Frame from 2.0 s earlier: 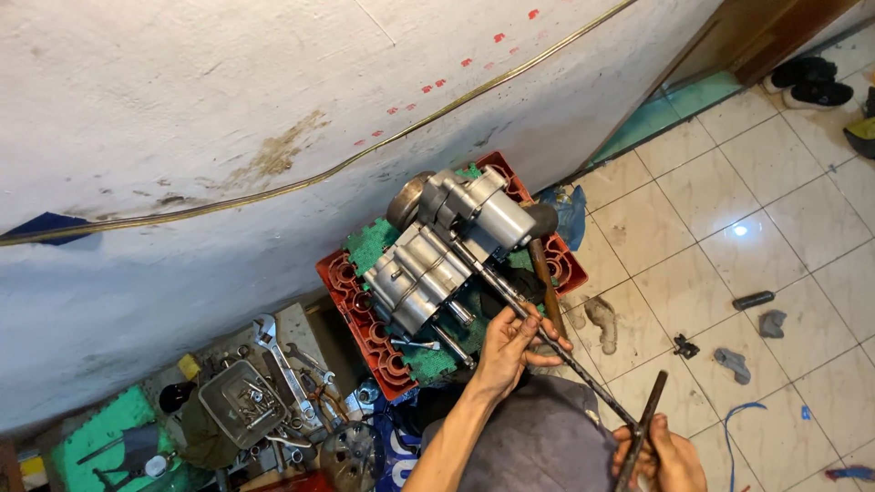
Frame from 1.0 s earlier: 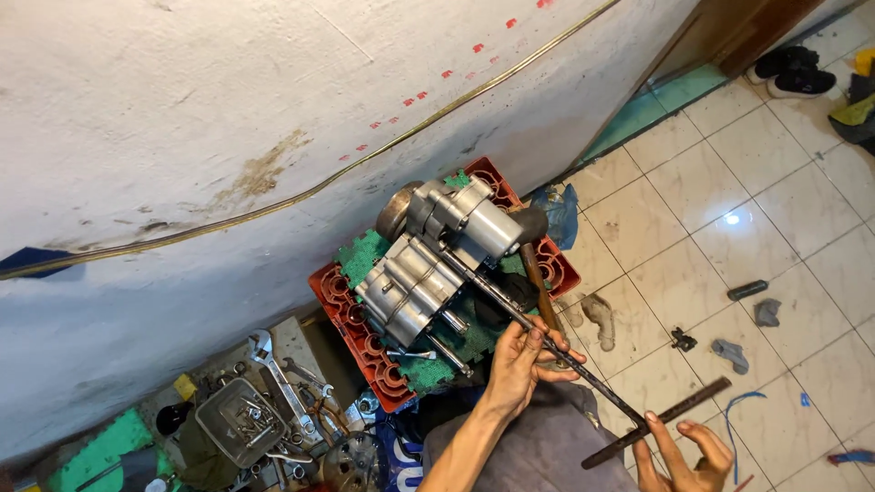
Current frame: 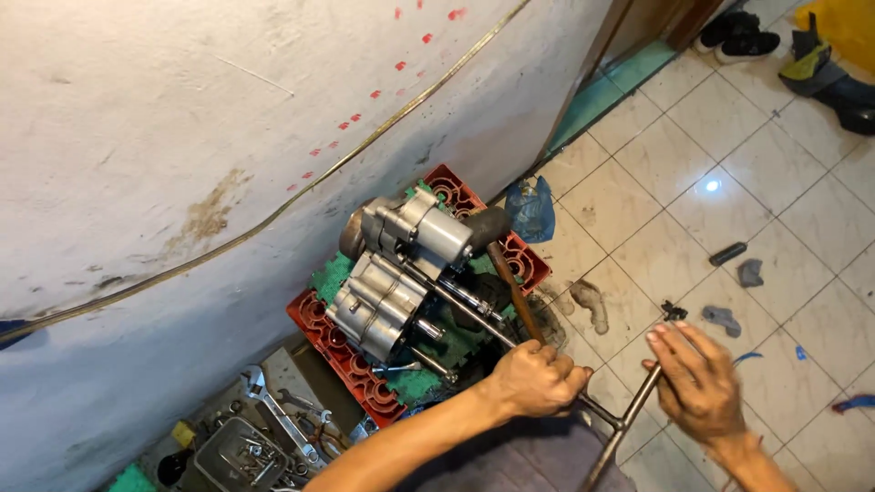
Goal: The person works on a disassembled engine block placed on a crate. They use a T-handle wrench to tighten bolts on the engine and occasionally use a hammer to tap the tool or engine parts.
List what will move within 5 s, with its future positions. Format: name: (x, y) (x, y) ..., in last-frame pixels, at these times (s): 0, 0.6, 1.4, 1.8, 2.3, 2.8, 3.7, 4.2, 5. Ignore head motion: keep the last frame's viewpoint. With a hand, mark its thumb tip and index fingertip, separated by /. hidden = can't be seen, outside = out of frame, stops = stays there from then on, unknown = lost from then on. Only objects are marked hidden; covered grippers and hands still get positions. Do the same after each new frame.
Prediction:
metal T-handle wrench: (547, 372) (536, 342) (531, 340) (543, 341) (548, 346) (554, 346) (549, 352) (530, 340) (520, 341)
left hand: (572, 388)/(577, 370) (551, 386)/(552, 361) (551, 367)/(548, 348) (551, 363)/(548, 347) (565, 366)/(553, 347) (565, 356)/(554, 345) (549, 361)/(539, 351) (536, 359)/(533, 335) (527, 354)/(519, 335)
right hand: (650, 368)/(645, 347) outside/(580, 443) (628, 372)/(628, 347) (572, 478)/(596, 470) (671, 341)/(673, 325) (596, 484)/(599, 473) (637, 383)/(631, 366) (581, 485)/(599, 472) (618, 357)/(606, 355)

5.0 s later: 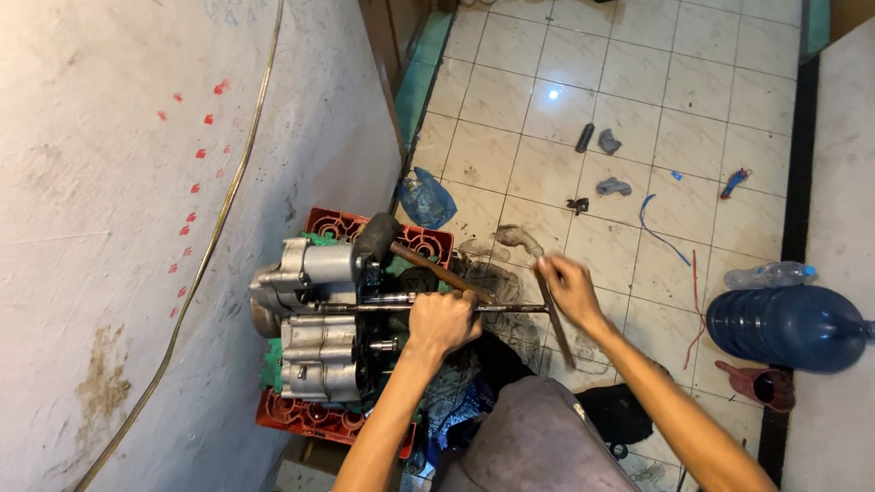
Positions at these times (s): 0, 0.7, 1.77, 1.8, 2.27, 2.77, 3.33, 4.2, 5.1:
metal T-handle wrench: (465, 309) (465, 304) (468, 293) (468, 294) (477, 300) (498, 329) (445, 458) hidden (479, 488)
left hand: (476, 314)/(460, 305) (479, 308)/(462, 300) (474, 296)/(459, 293) (474, 298)/(459, 294) (479, 310)/(463, 304) (491, 342)/(476, 339) (455, 457)/(448, 462) unknown
right hand: (541, 264)/(534, 269) (566, 262)/(576, 263) (552, 267)/(570, 270) (548, 260)/(568, 262) (545, 238)/(537, 232) (513, 272)/(505, 262) (355, 329)/(350, 307) (336, 318)/(338, 304) (331, 323)/(331, 305)

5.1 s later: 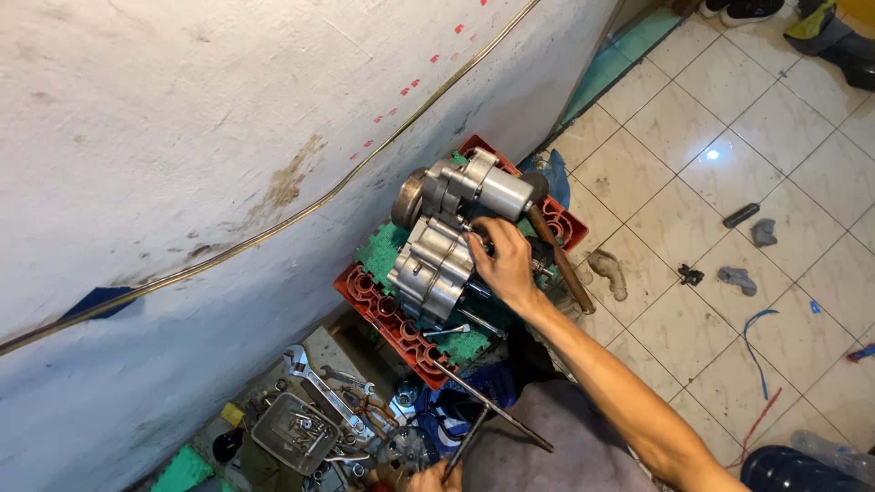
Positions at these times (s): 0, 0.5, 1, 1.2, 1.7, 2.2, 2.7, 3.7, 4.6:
metal T-handle wrench: (459, 452) (461, 454) (461, 455) (461, 456) (461, 454) (459, 449) (460, 453) (464, 445) (637, 289)
left hand: (456, 463)/(445, 465) (456, 461)/(448, 468) (461, 465)/(451, 466) (458, 462)/(447, 465) (458, 462)/(449, 465) (458, 466)/(448, 468) (459, 466)/(447, 464) (460, 456)/(455, 455) (483, 205)/(469, 164)
right hand: (466, 238)/(473, 223) (471, 237)/(476, 226) (472, 236)/(476, 227) (469, 235)/(472, 227) (470, 236)/(477, 224) (464, 237)/(472, 223) (468, 229)/(469, 224) (472, 258)/(472, 243) (702, 320)/(666, 323)

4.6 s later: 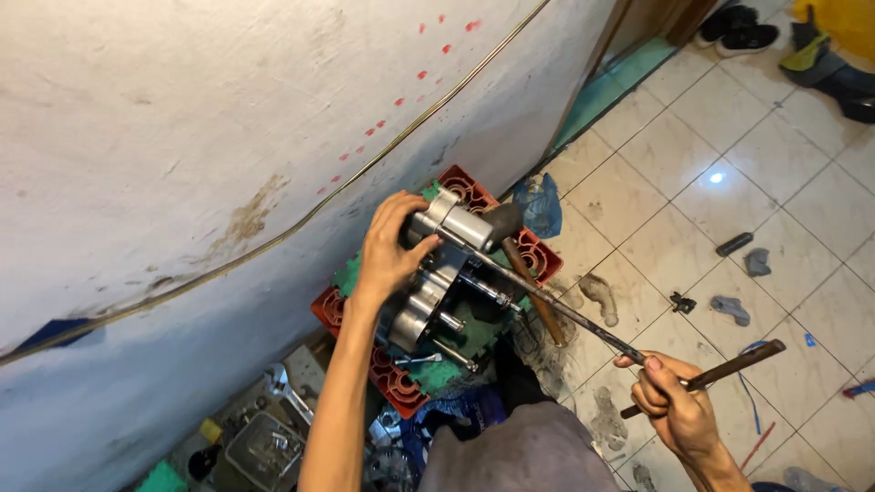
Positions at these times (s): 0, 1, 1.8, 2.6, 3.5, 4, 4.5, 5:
metal T-handle wrench: (595, 329) (592, 330) (597, 321) (596, 337) (627, 175) (794, 236) (639, 253) (541, 227)
left hand: (437, 246)/(423, 207) (446, 239)/(429, 206) (449, 247)/(427, 213) (434, 163)/(436, 190) (427, 174)/(440, 196) (434, 178)/(436, 189) (431, 176)/(440, 196) (425, 171)/(444, 195)
right hand: (655, 365)/(622, 366) (650, 356)/(633, 375) (649, 357)/(649, 345) (633, 368)/(641, 350) (667, 217)/(639, 220) (764, 223)/(757, 239) (631, 279)/(622, 294) (566, 254)/(558, 236)

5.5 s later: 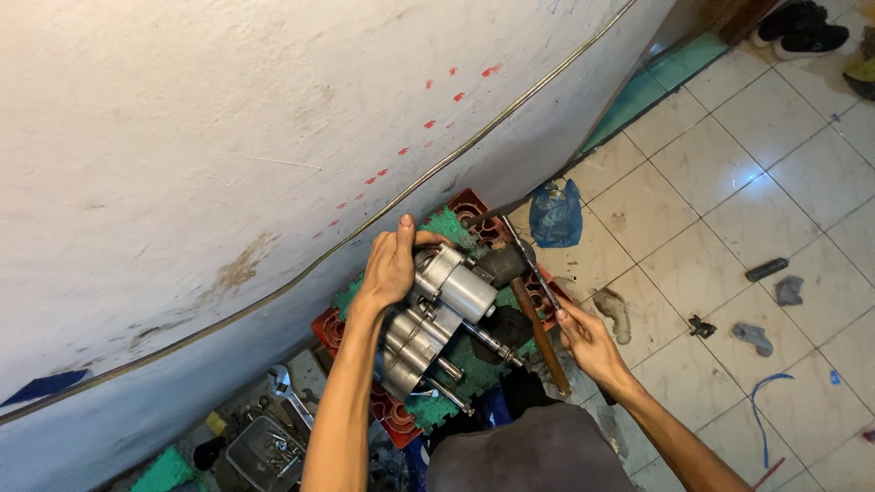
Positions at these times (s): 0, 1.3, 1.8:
left hand: (404, 216)/(444, 244) (391, 217)/(425, 229) (390, 216)/(423, 232)
right hand: (558, 316)/(553, 297) (568, 312)/(568, 289) (575, 313)/(574, 290)

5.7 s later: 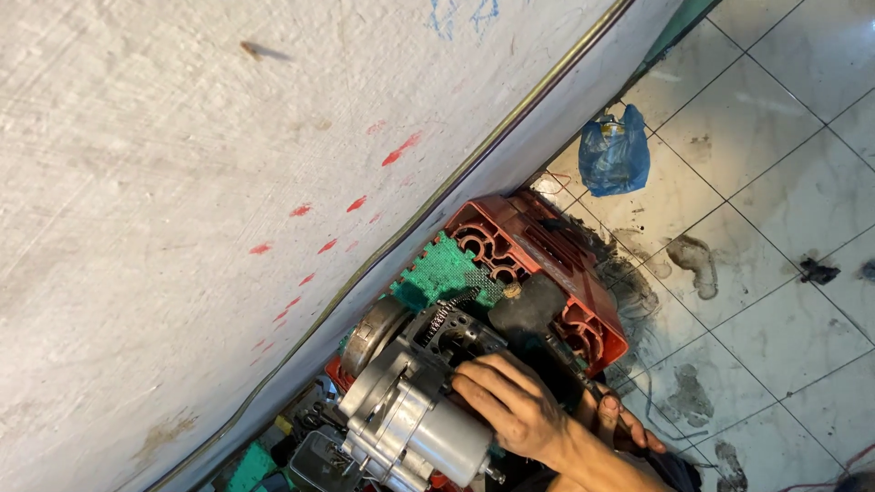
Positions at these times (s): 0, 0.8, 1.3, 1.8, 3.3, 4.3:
metal T-handle wrench: (602, 403) hidden hidden hidden outside (556, 484)
right hand: (479, 401)/(461, 376) (470, 408)/(459, 382) (462, 408)/(453, 382) (461, 419)/(448, 395) outside/(618, 471) outside

